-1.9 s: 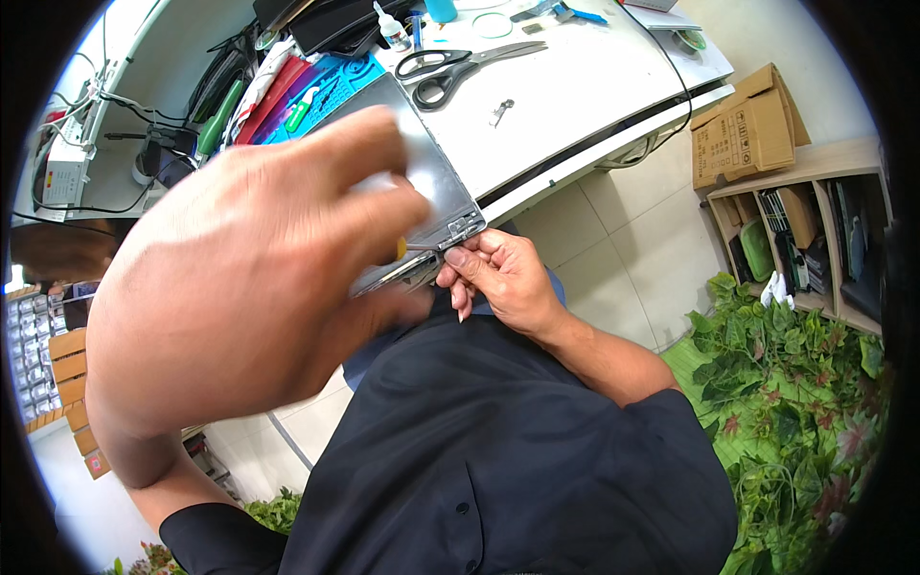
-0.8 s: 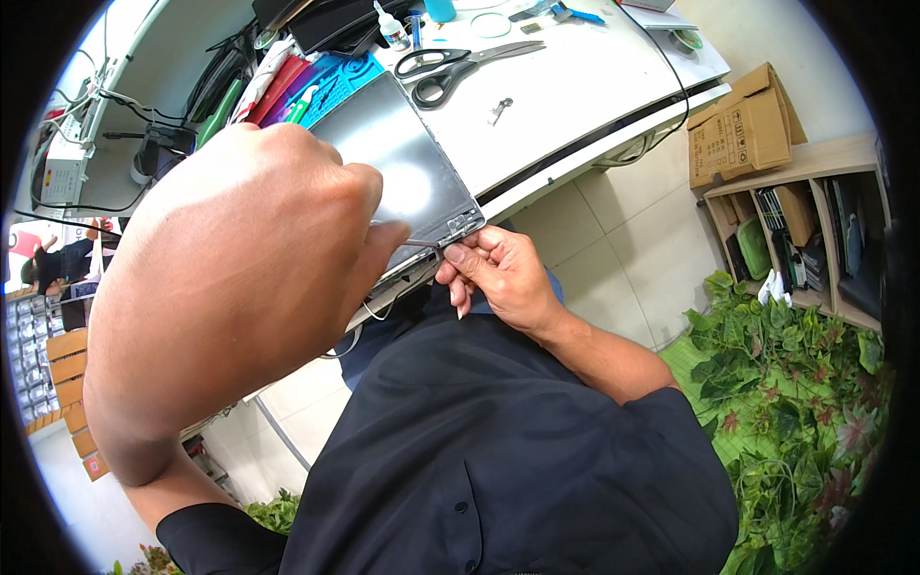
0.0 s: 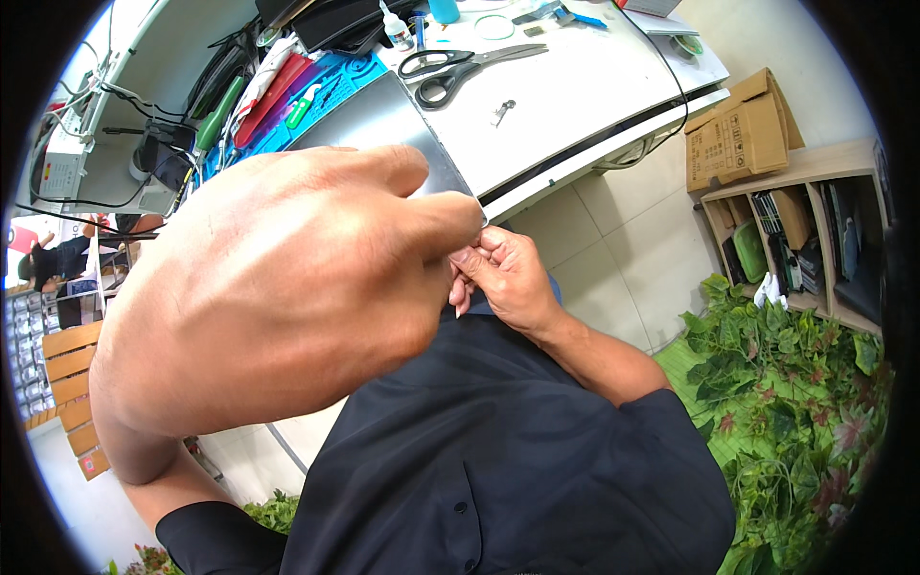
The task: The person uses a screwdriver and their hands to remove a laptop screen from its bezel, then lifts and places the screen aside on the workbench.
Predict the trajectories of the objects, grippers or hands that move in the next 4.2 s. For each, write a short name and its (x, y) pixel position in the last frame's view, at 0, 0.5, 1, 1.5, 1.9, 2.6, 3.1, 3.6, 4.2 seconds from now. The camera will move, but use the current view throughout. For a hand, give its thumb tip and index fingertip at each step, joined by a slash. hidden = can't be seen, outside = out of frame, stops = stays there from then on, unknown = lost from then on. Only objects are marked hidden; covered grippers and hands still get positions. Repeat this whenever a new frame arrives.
yellow and black screwdriver: (404, 239) (384, 235) (361, 231) (367, 253) (363, 240) (247, 46) (271, 52) (258, 51) (310, 176)
left hand: (390, 287)/(378, 260) (393, 264)/(377, 252) (391, 238)/(334, 157) (389, 256)/(351, 189) (394, 250)/(322, 171) (256, 38)/(184, 26) (285, 41)/(219, 19) (268, 42)/(197, 24) (361, 172)/(225, 86)

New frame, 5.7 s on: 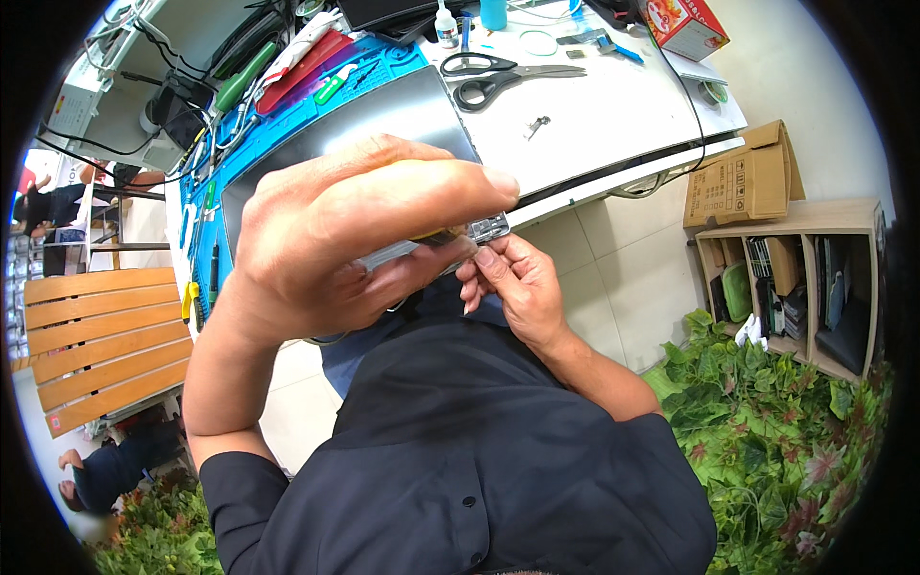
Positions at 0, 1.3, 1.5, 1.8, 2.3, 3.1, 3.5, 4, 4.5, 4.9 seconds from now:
yellow and black screwdriver: (428, 234) hidden hidden hidden hidden hidden hidden (262, 181) (322, 215) (340, 217)
left hand: (459, 250)/(492, 171) (448, 248)/(457, 221) (451, 237)/(419, 212) (454, 197)/(413, 177) (413, 241)/(423, 218) (422, 297)/(428, 258) (370, 249)/(391, 229) (253, 230)/(213, 109) (341, 243)/(195, 156) (388, 264)/(254, 136)

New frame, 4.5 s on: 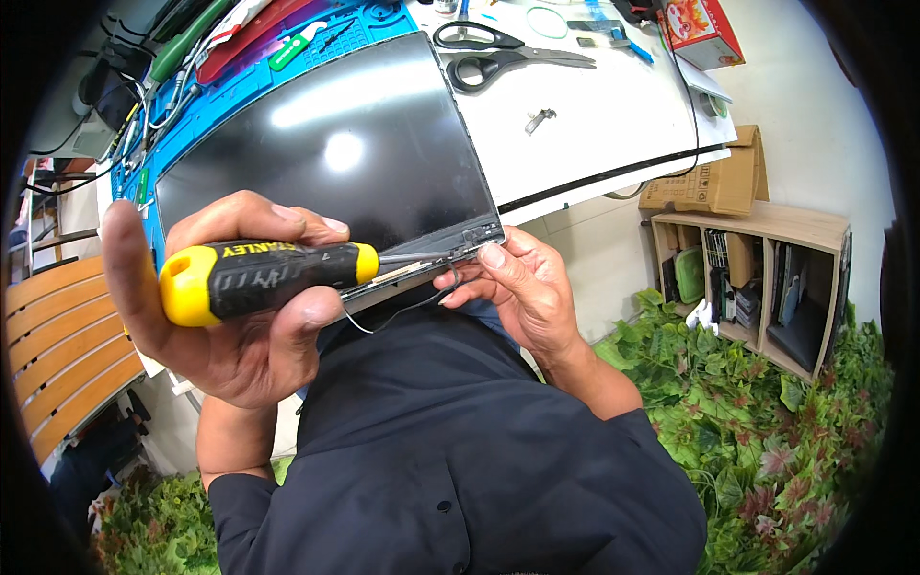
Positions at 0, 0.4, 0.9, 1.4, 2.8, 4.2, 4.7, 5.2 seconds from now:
yellow and black screwdriver: (305, 272) (342, 288) (471, 244) (489, 303) (565, 319) (253, 176) (220, 161) (160, 235)
left hand: (331, 301)/(100, 193) (392, 319)/(184, 177) (525, 357)/(610, 279) (503, 386)/(593, 327) (528, 350)/(681, 316) (278, 172)/(134, 87) (215, 152)/(117, 111) (147, 231)/(65, 215)
right hand: (489, 246)/(457, 235) (488, 243)/(455, 240) (496, 240)/(462, 248) (495, 242)/(461, 249) (522, 233)/(497, 203) (532, 238)/(527, 254) (442, 199)/(446, 183) (418, 30)/(422, 31)

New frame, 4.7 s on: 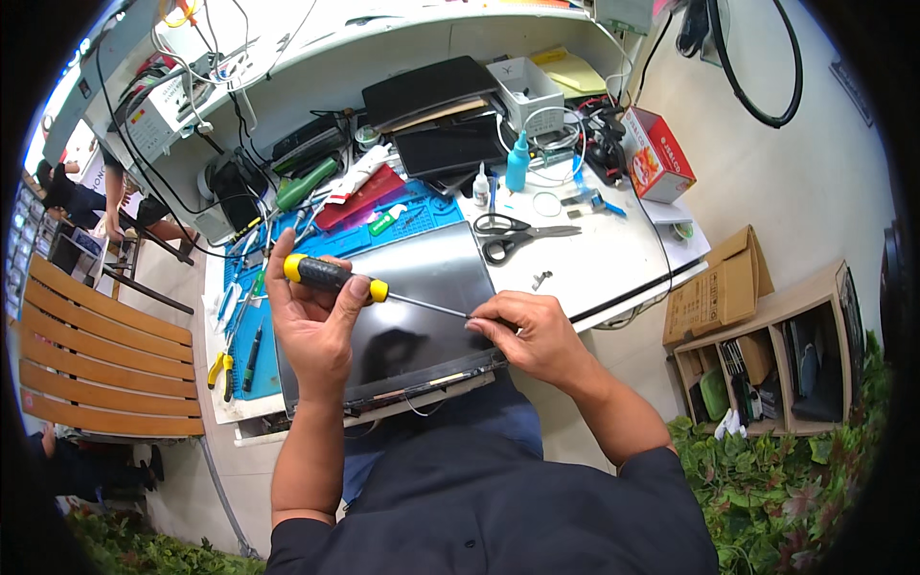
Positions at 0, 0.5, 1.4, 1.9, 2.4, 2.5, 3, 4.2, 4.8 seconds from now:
yellow and black screwdriver: (359, 286) (311, 313) (291, 323) (278, 291) (236, 336) (229, 344) (215, 339) (299, 245) (277, 221)
left hand: (361, 280)/(295, 231) (307, 307)/(236, 270) (282, 319)/(218, 289) (270, 288)/(196, 257) (215, 328)/(172, 311) (206, 336)/(172, 321) (193, 331)/(178, 319) (302, 260)/(290, 252) (277, 243)/(266, 237)
right hand: (476, 330)/(479, 321) (463, 219)/(466, 219) (478, 225)/(478, 226) (480, 219)/(467, 215) (520, 236)/(511, 227) (531, 255)/(522, 243) (551, 287)/(549, 272) (564, 292)/(558, 280) (565, 292)/(559, 279)

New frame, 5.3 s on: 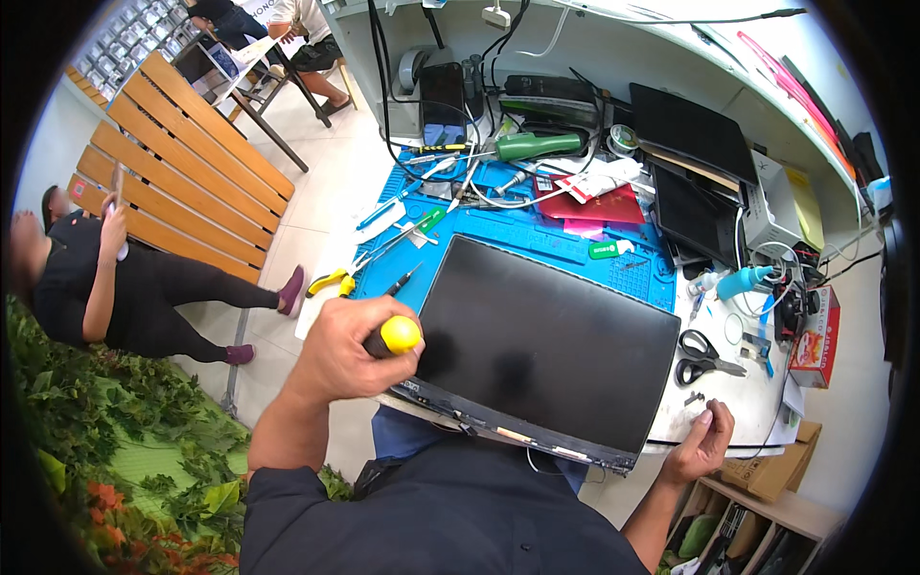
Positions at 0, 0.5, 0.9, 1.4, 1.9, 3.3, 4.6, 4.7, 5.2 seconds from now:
yellow and black screwdriver: (394, 339) (529, 536) (531, 555) (455, 500) (495, 468) (504, 483) (639, 464) (636, 464) (643, 479)
left hand: (414, 348)/(410, 337) (535, 518)/(545, 507) (530, 544)/(558, 540) (478, 550)/(449, 479) (493, 509)/(326, 330) (496, 519)/(349, 401) (644, 455)/(690, 398) (640, 458)/(687, 402) (638, 477)/(692, 454)
right hand: (709, 416)/(715, 401) (582, 524)/(582, 501) (563, 539)/(559, 532) (571, 516)/(568, 511) (586, 504)/(580, 499) (585, 492)/(577, 487) (625, 468)/(613, 454) (621, 467)/(610, 450) (621, 464)/(604, 452)

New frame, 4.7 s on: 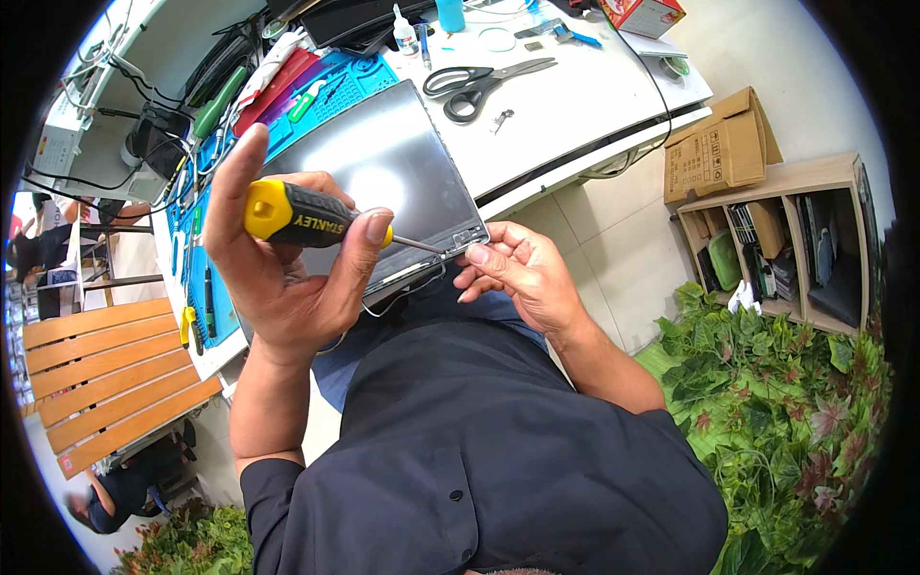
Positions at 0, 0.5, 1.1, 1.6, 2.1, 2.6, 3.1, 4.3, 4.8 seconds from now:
yellow and black screwdriver: (336, 224) (362, 231) hidden hidden hidden hidden hidden (246, 305) (224, 345)
left hand: (380, 215)/(245, 132) (417, 236)/(322, 151) (413, 266)/(474, 195) (411, 259)/(476, 212) (403, 266)/(461, 216) (439, 272)/(424, 249) (395, 256)/(391, 236) (211, 309)/(213, 297) (193, 362)/(193, 351)
right hand: (479, 246)/(465, 241) (477, 243)/(459, 248) (493, 219)/(455, 250) (491, 219)/(453, 249) (490, 219)/(454, 250) (495, 214)/(453, 248) (514, 205)/(453, 247) (478, 250)/(478, 240) (466, 230)/(475, 226)

